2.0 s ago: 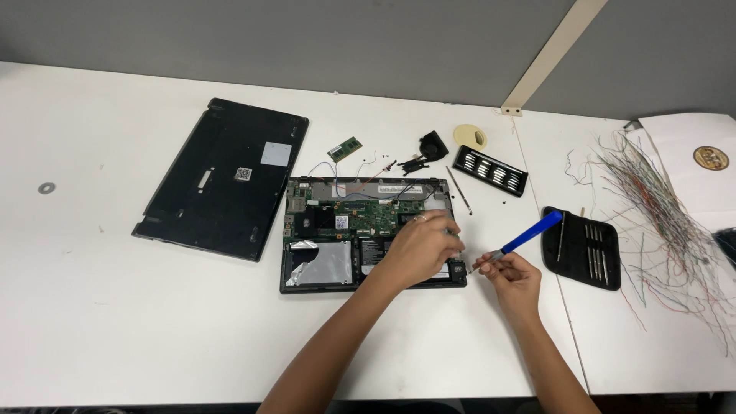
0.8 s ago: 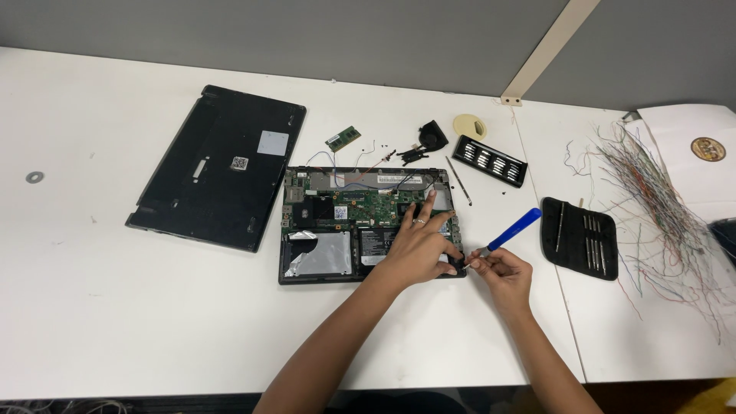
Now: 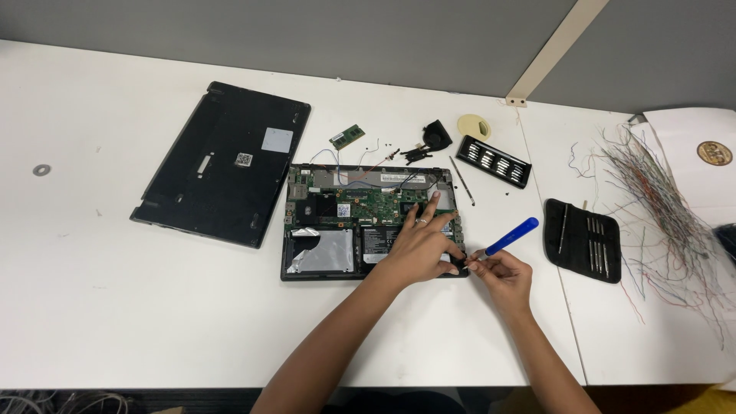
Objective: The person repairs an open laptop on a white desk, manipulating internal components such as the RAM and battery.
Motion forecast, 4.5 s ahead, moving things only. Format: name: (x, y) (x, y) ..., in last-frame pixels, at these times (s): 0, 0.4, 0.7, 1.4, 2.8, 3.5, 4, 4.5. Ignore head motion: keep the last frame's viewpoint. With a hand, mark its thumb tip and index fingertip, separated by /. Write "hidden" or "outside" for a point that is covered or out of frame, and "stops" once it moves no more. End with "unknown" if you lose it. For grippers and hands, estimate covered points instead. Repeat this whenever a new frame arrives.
blue-handled screwdriver: (501, 244) (499, 245) (504, 248) (518, 249) (516, 254) stops
left hand: (456, 278)/(461, 262) (454, 278)/(459, 262) (455, 277)/(462, 261) (530, 257)/(539, 239) (495, 232)/(504, 216) stops

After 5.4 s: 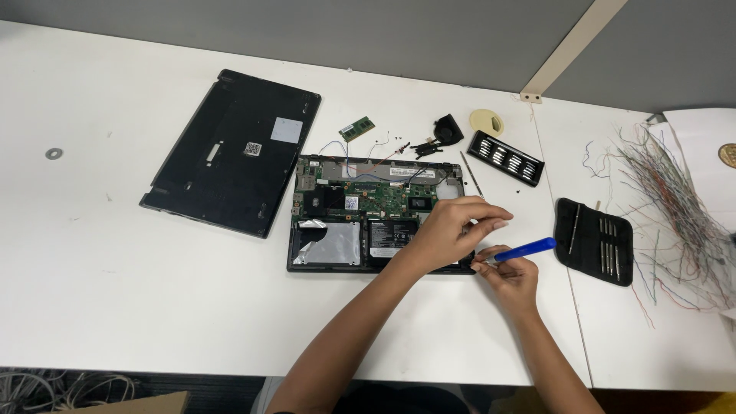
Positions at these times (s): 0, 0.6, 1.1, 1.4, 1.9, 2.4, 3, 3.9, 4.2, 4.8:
blue-handled screwdriver: (515, 253) (537, 237) (557, 246) (557, 247) (549, 258) (511, 193) (508, 190) (540, 232) (530, 255) (529, 252)
left hand: (499, 225)/(507, 216) (489, 234)/(496, 227) (475, 248)/(472, 246) (472, 223)/(478, 224) (445, 210)/(456, 196) (440, 215)/(447, 203) stops
right hand: (477, 264)/(486, 266) (492, 254)/(496, 246) (508, 246)/(509, 241) (509, 245)/(509, 240) (505, 239)/(509, 235) (480, 181)/(486, 179) (476, 185)/(483, 183) (514, 227)/(509, 228) (496, 256)/(494, 255) (492, 254)/(492, 255)

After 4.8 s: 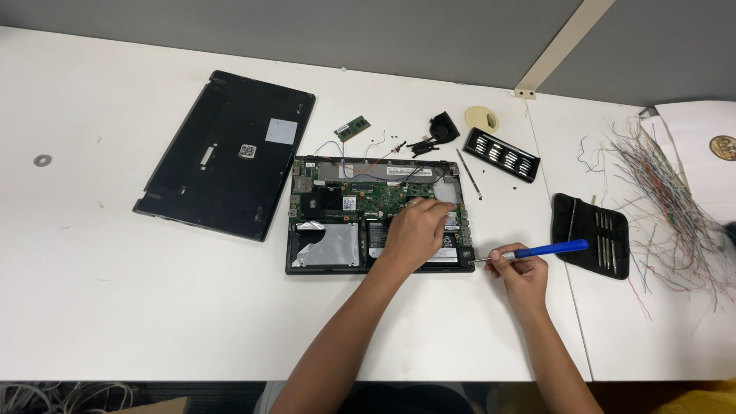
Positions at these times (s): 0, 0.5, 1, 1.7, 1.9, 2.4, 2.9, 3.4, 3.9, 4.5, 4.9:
blue-handled screwdriver: (530, 252) (529, 260) (518, 263) (495, 247) (504, 250) (516, 244) (521, 236) (513, 244) (516, 233) (519, 236) (522, 239)
left hand: (443, 217)/(451, 208) (438, 229)/(459, 217) (436, 230)/(457, 216) (438, 225)/(459, 213) (461, 217)/(484, 208) (535, 263)/(544, 241) (521, 241)/(555, 235) (513, 235)/(550, 239) (510, 233)/(549, 230) (525, 238)/(548, 235) (529, 241)/(542, 240)
right hand: (494, 254)/(493, 255) (489, 259)/(492, 261) (478, 259)/(482, 260) (465, 252)/(475, 255) (469, 253)/(478, 256) (477, 262)/(481, 258) (489, 259)/(491, 259) (489, 262)/(490, 254) (487, 261)/(491, 251) stops

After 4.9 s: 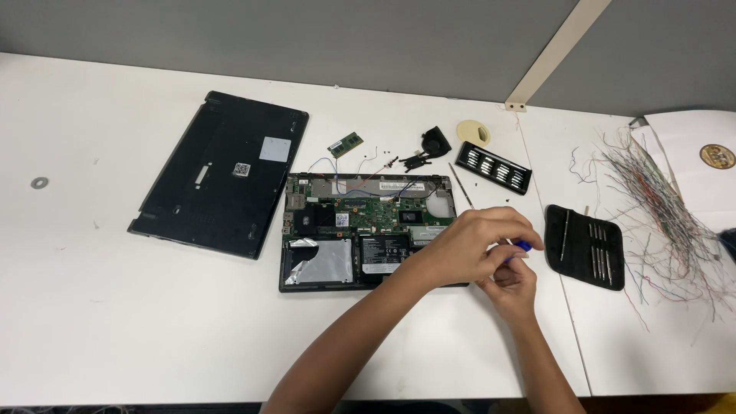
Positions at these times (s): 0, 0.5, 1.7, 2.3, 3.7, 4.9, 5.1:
blue-handled screwdriver: (514, 250) (511, 245) (546, 249) (554, 248) (505, 165) (428, 138) (430, 137)
left hand: (520, 252)/(533, 251) (518, 244)/(539, 230) (467, 247)/(472, 247) (470, 254)/(468, 254) (365, 219)/(366, 220) (375, 223)/(370, 221) (368, 215)/(363, 215)
right hand: (476, 271)/(485, 255) (486, 267)/(490, 254) (513, 251)/(518, 243) (520, 249)/(527, 243) (480, 164)/(480, 163) (412, 134)/(415, 140) (413, 133)/(416, 139)

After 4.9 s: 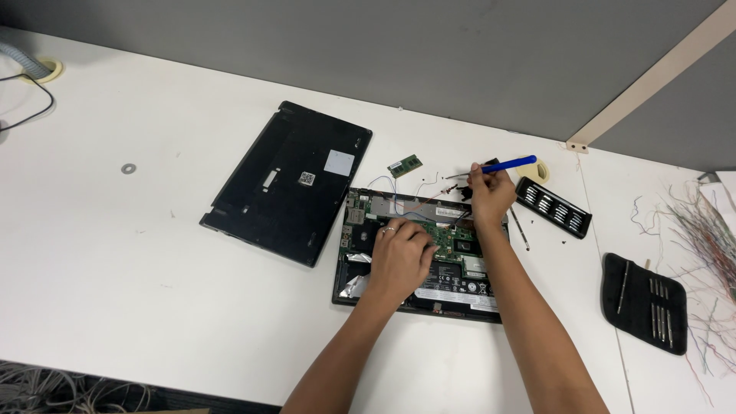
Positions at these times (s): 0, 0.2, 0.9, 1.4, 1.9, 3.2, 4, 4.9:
blue-handled screwdriver: (491, 169) (493, 168) (508, 187) (454, 197) (436, 190) (431, 194) (427, 194) (423, 202)
left hand: (433, 247)/(428, 244) (428, 239)/(423, 238) (350, 204)/(359, 195) (350, 210)/(362, 198) (336, 205)/(352, 191) (345, 204)/(357, 192) (345, 206)/(360, 194) (352, 205)/(362, 194)
right hand: (475, 164)/(477, 170) (476, 163)/(478, 169) (493, 181)/(490, 184) (436, 199)/(434, 199) (411, 197)/(409, 194) (409, 200)/(409, 199) (406, 201)/(406, 198) (402, 207)/(404, 202)

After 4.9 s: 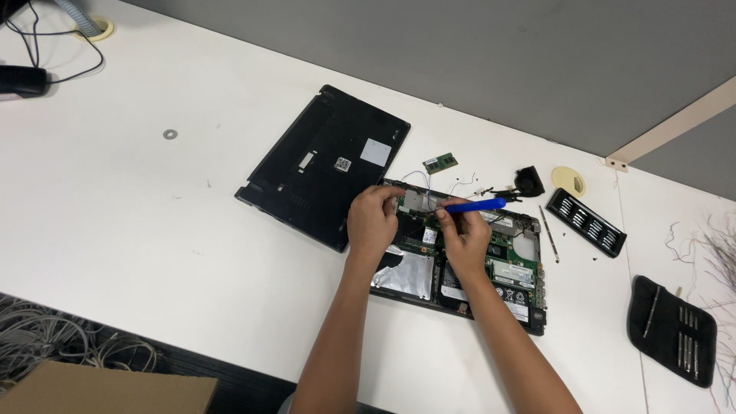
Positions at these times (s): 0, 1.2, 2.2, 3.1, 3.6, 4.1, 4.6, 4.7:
left hand: (390, 201)/(401, 192) (389, 200)/(401, 193) (387, 200)/(400, 193) (393, 220)/(413, 214) (394, 224)/(414, 215) (393, 222)/(412, 215) stops
right hand: (440, 210)/(443, 205) (452, 211)/(463, 198) stops

